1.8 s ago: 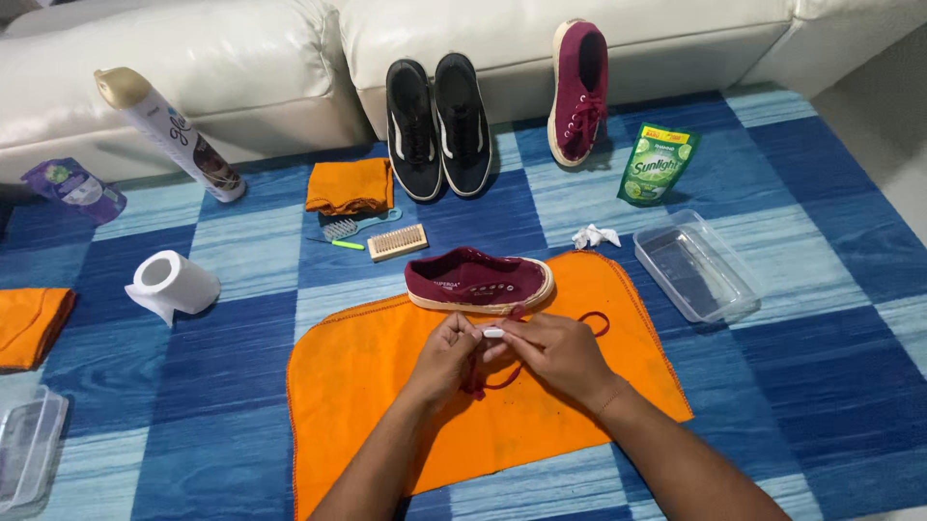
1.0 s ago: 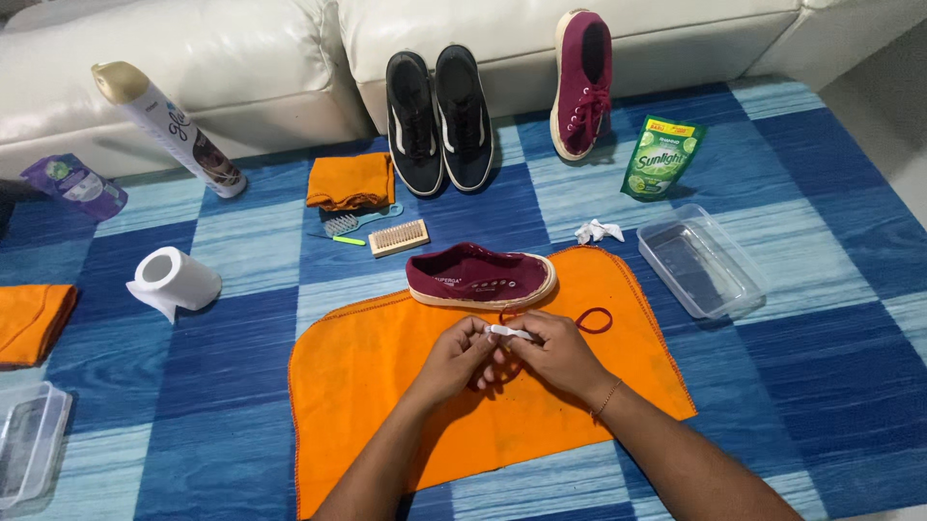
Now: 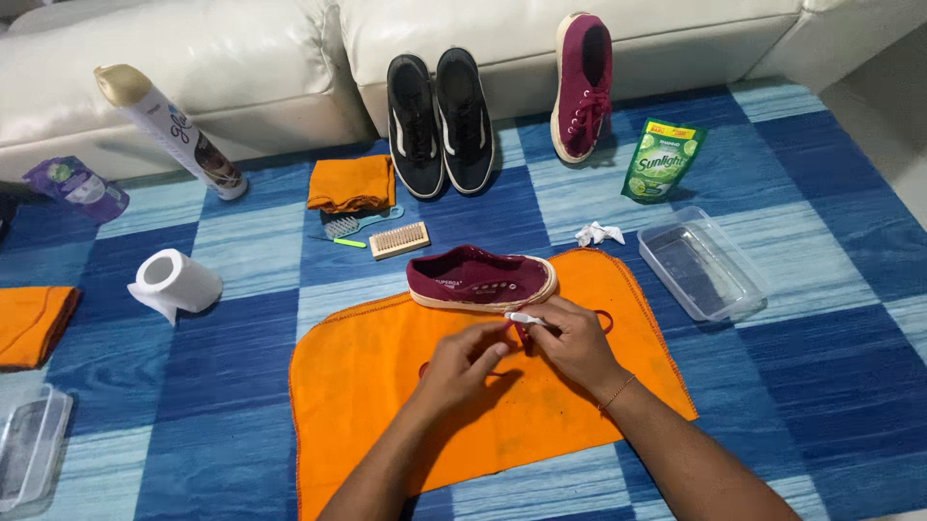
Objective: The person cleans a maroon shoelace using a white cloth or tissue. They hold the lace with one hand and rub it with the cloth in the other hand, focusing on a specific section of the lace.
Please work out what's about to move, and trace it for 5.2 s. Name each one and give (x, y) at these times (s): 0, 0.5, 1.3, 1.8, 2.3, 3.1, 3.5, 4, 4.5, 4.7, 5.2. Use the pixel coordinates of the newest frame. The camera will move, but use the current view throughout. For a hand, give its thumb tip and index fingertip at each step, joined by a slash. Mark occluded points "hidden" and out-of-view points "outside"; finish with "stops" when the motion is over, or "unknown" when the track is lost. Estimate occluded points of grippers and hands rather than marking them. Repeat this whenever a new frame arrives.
maroon shoelace: (513, 329) (492, 326) (493, 341) (491, 336) (495, 332) (495, 334) (498, 344) (503, 341) (489, 342) (491, 340) (495, 331)
small white toothbrush: (526, 318) (528, 319) (523, 329) (512, 327) (522, 316) (521, 320) (511, 330) (534, 315) (507, 332) (508, 332) (524, 318)
left hand: (511, 348)/(513, 326) (477, 335)/(466, 340) (492, 340)/(487, 347) (488, 344)/(480, 350) (484, 339)/(478, 345) (489, 342)/(483, 347) (502, 352)/(491, 358) (495, 353)/(487, 353) (485, 339)/(483, 344) (486, 343)/(480, 346) (483, 347)/(480, 349)
right hand: (524, 324)/(513, 313) (526, 323)/(514, 312) (525, 332)/(513, 321) (521, 331)/(512, 327) (530, 321)/(524, 315) (531, 326)/(521, 317) (512, 338)/(506, 321) (526, 326)/(531, 324) (514, 337)/(503, 325) (521, 331)/(509, 322) (534, 318)/(524, 312)

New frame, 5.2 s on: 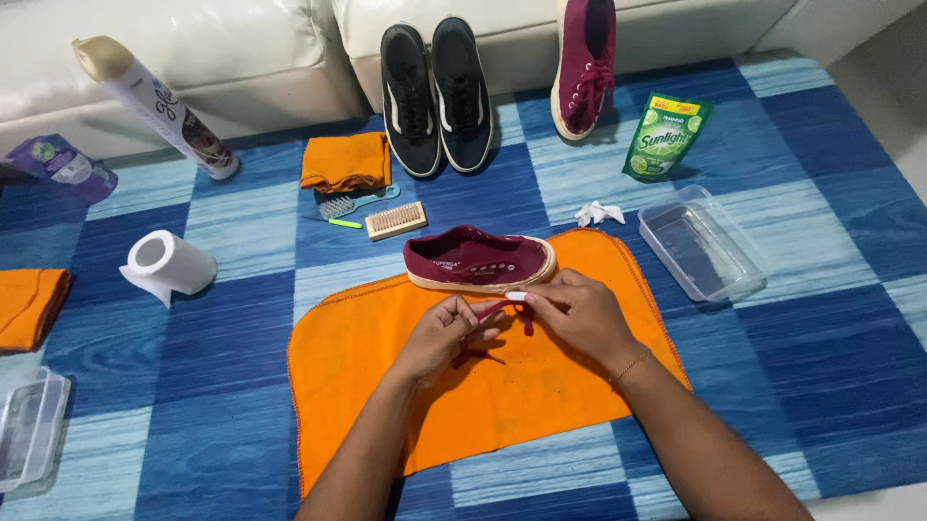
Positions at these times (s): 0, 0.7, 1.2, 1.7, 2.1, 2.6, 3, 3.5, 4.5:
small white toothbrush: (520, 297) (515, 304) (519, 299) (525, 289) (515, 308) (534, 294) (535, 299) (536, 298) (501, 311)
right hand: (531, 297)/(520, 290) (522, 304)/(512, 291) (525, 298)/(519, 288) (533, 291)/(525, 285) (514, 319)/(506, 310) (527, 300)/(525, 294) (534, 302)/(531, 297) (534, 296)/(533, 293) (513, 313)/(500, 297)

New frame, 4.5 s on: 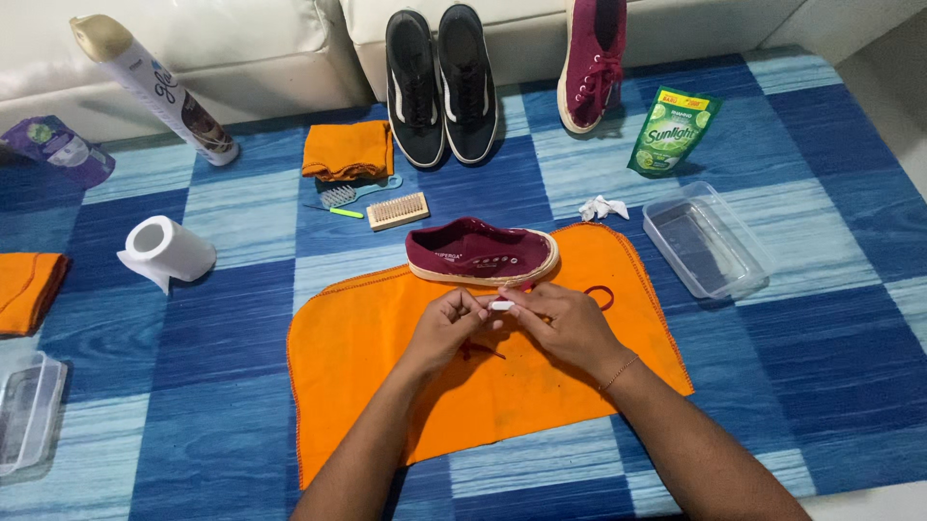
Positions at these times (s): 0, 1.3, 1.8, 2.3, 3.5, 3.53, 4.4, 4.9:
small white toothbrush: (504, 305) (523, 287) (514, 294) (517, 292) (538, 279) (537, 279) (502, 298) (509, 297)
left hand: (491, 316)/(485, 320) (484, 320)/(477, 324) (478, 326)/(472, 326) (484, 336)/(473, 338) (483, 315)/(484, 310) (484, 315)/(485, 312) (472, 308)/(465, 312) (470, 315)/(465, 317)
right hand: (515, 308)/(503, 291) (530, 289)/(519, 276) (519, 297)/(506, 282) (521, 293)/(509, 278) (532, 289)/(534, 287) (532, 289)/(534, 287) (516, 301)/(498, 285) (522, 301)/(510, 288)

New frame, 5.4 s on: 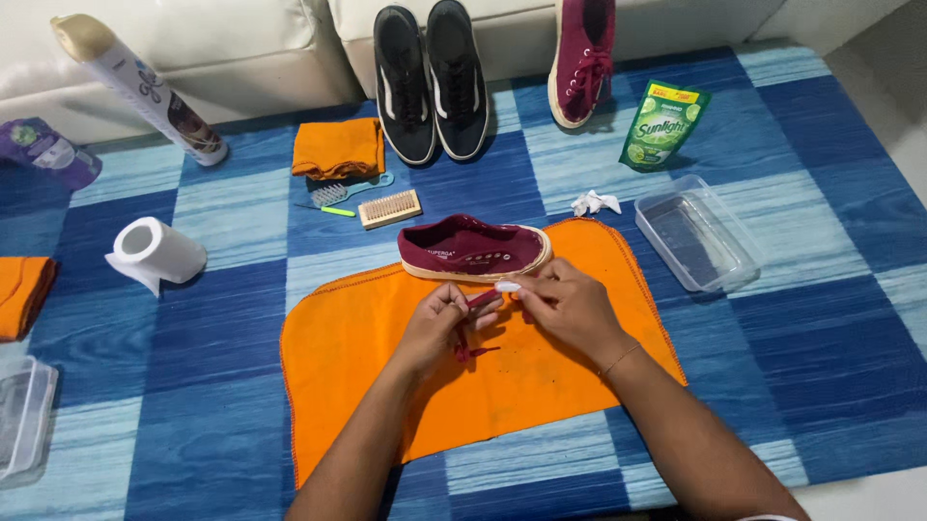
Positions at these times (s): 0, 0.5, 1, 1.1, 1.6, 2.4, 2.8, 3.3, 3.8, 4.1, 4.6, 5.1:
small white toothbrush: (511, 287) (506, 306) (520, 306) (517, 312) (531, 307) (525, 306) (494, 308) (505, 300) (503, 298) (514, 289) stops
left hand: (470, 306)/(464, 309) (486, 321)/(481, 324) (484, 324)/(478, 325) (484, 325)/(478, 326) (481, 316)/(470, 318) (478, 306)/(473, 313) (484, 309)/(472, 310) (480, 310)/(469, 313) stops
right hand: (522, 293)/(509, 277) (511, 315)/(495, 302) (521, 317)/(501, 298) (517, 326)/(495, 303) (519, 307)/(507, 294) (510, 313)/(500, 284) (508, 304)/(493, 280) (515, 297)/(504, 280) (512, 295)/(505, 280) (523, 287)/(518, 272) stops

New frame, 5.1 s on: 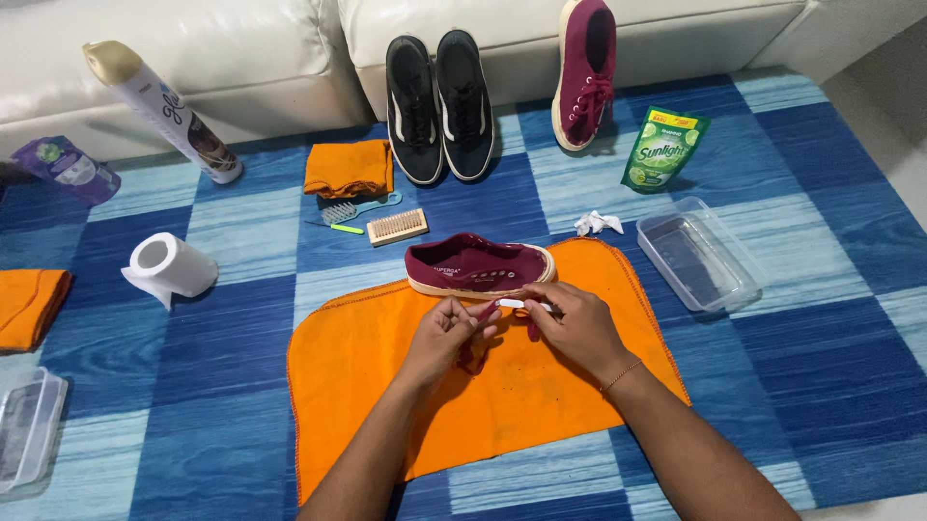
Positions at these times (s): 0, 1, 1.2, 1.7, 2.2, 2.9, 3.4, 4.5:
small white toothbrush: (517, 304) (517, 304) (517, 305) (519, 301) (519, 301) (501, 318) (501, 317) (511, 307)
right hand: (527, 302)/(524, 288) (526, 301)/(524, 288) (527, 301)/(525, 289) (528, 301)/(525, 287) (528, 299)/(526, 286) (513, 316)/(505, 302) (512, 316)/(505, 302) (523, 305)/(516, 296)

